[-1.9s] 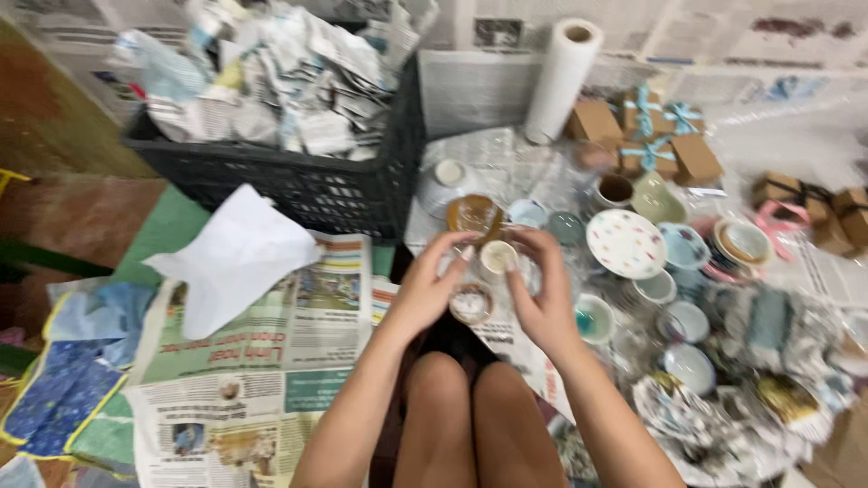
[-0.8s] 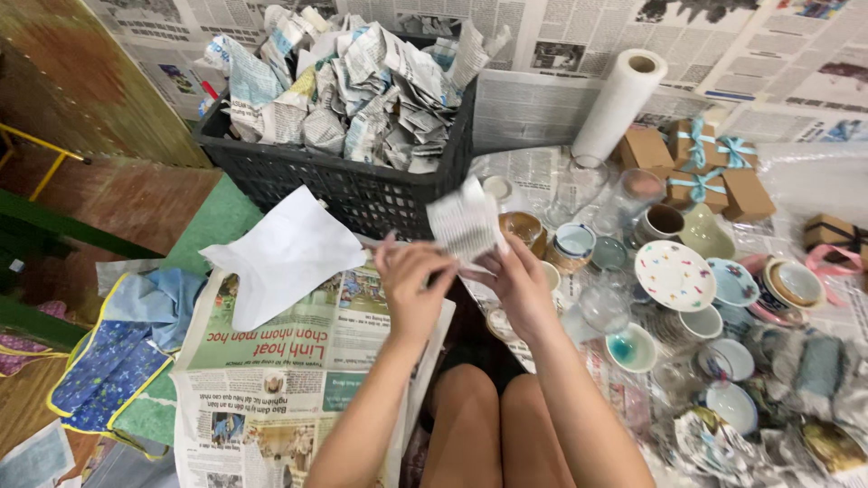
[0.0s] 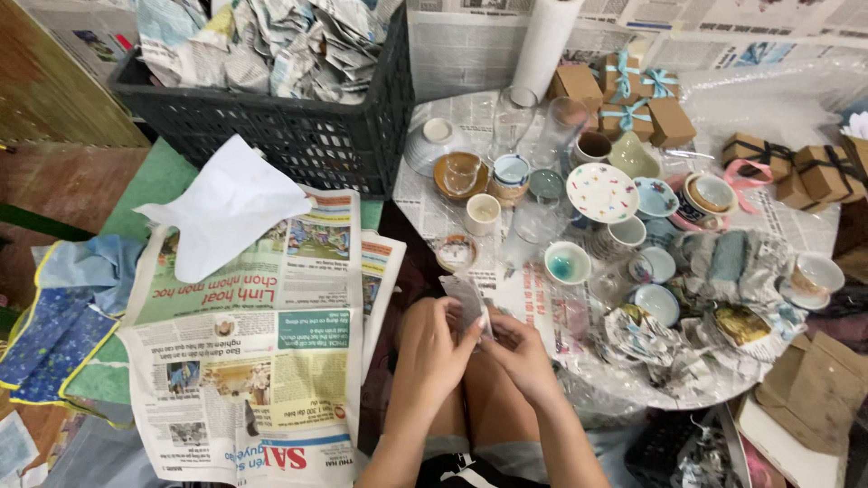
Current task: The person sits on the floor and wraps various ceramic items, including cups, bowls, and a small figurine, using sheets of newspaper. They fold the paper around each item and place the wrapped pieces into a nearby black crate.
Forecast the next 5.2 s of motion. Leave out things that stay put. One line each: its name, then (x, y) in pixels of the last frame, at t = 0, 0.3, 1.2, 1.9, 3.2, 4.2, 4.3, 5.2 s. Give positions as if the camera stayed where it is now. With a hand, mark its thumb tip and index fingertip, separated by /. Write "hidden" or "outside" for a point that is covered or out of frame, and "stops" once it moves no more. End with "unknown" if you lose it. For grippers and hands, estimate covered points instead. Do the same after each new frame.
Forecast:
small newspaper sheet: (467, 305) (477, 322) (493, 329) (499, 350) (501, 356) (463, 365) (462, 366) (456, 357)
left hand: (478, 322)/(457, 305) (476, 338)/(469, 322) (450, 332)/(453, 332) (472, 337)/(463, 324) (402, 313)/(407, 309) (394, 319)/(387, 314) (394, 320)/(388, 315) (395, 311)/(388, 304)
right hand: (482, 341)/(477, 321) (493, 352)/(490, 321) (537, 345)/(530, 334) (537, 388)/(534, 362) (588, 350)/(579, 345) (523, 346)/(525, 327) (510, 350)/(521, 321) (481, 275)/(487, 244)

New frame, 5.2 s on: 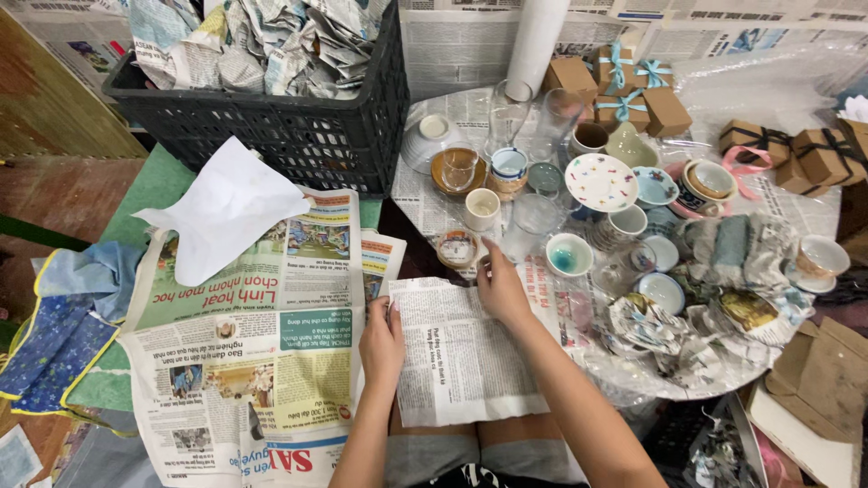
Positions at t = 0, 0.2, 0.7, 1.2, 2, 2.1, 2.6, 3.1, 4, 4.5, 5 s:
small newspaper sheet: (458, 352) (458, 348) (460, 353) (461, 354) (465, 376) (464, 376) (483, 393) (488, 358) (502, 369) (508, 370) (514, 363)
small cream ceramic cup: (483, 209) (483, 209) (484, 208) (472, 203) (487, 365) (490, 369) (489, 384) hidden hidden (501, 370) hidden
left hand: (396, 308)/(388, 302) (395, 305)/(387, 298) (396, 305)/(388, 299) (396, 308)/(389, 301) (400, 323)/(393, 315) (402, 324)/(396, 316) (452, 354)/(444, 326) (490, 365)/(467, 331) (500, 358)/(471, 326) (489, 351)/(456, 324) (508, 359)/(458, 314)
right hand: (481, 270)/(486, 239) (477, 239)/(483, 213) (479, 227)/(482, 220) (469, 230)/(475, 220) (498, 370)/(505, 354) (496, 369)/(506, 357) (491, 369)/(502, 362) (504, 361)/(505, 338) (544, 384)/(529, 358) (553, 380)/(539, 381) (558, 379)/(548, 372)

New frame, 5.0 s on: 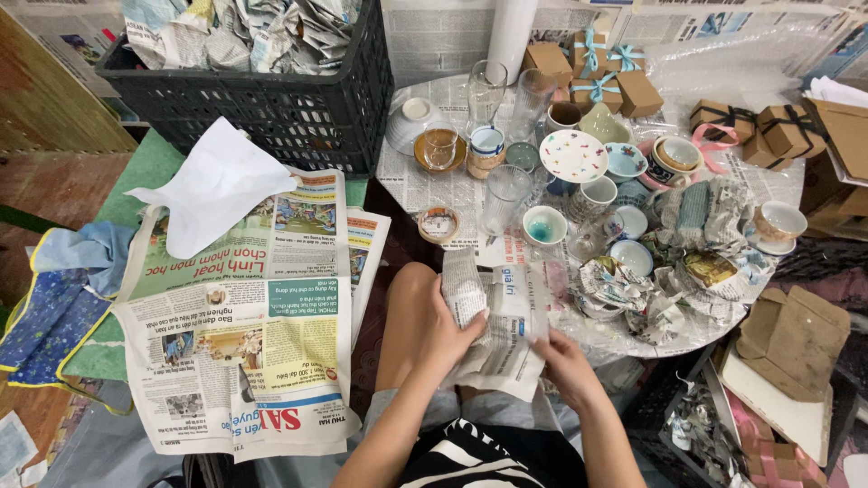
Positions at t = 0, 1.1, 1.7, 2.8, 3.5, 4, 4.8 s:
small newspaper sheet: (492, 321) (472, 319) (482, 309) (492, 299) (496, 311) (496, 305) (488, 295)
left hand: (485, 315)/(439, 276) (476, 314)/(459, 280) (488, 366)/(479, 310) (488, 304)/(485, 302) (501, 331)/(494, 322) (495, 320)/(490, 319) (484, 287)/(482, 284)
right hand: (535, 335)/(526, 331) (475, 367)/(471, 321) (489, 328)/(488, 316) (518, 296)/(508, 286) (503, 321)/(501, 321) (506, 317)/(503, 307) (497, 285)/(495, 288)

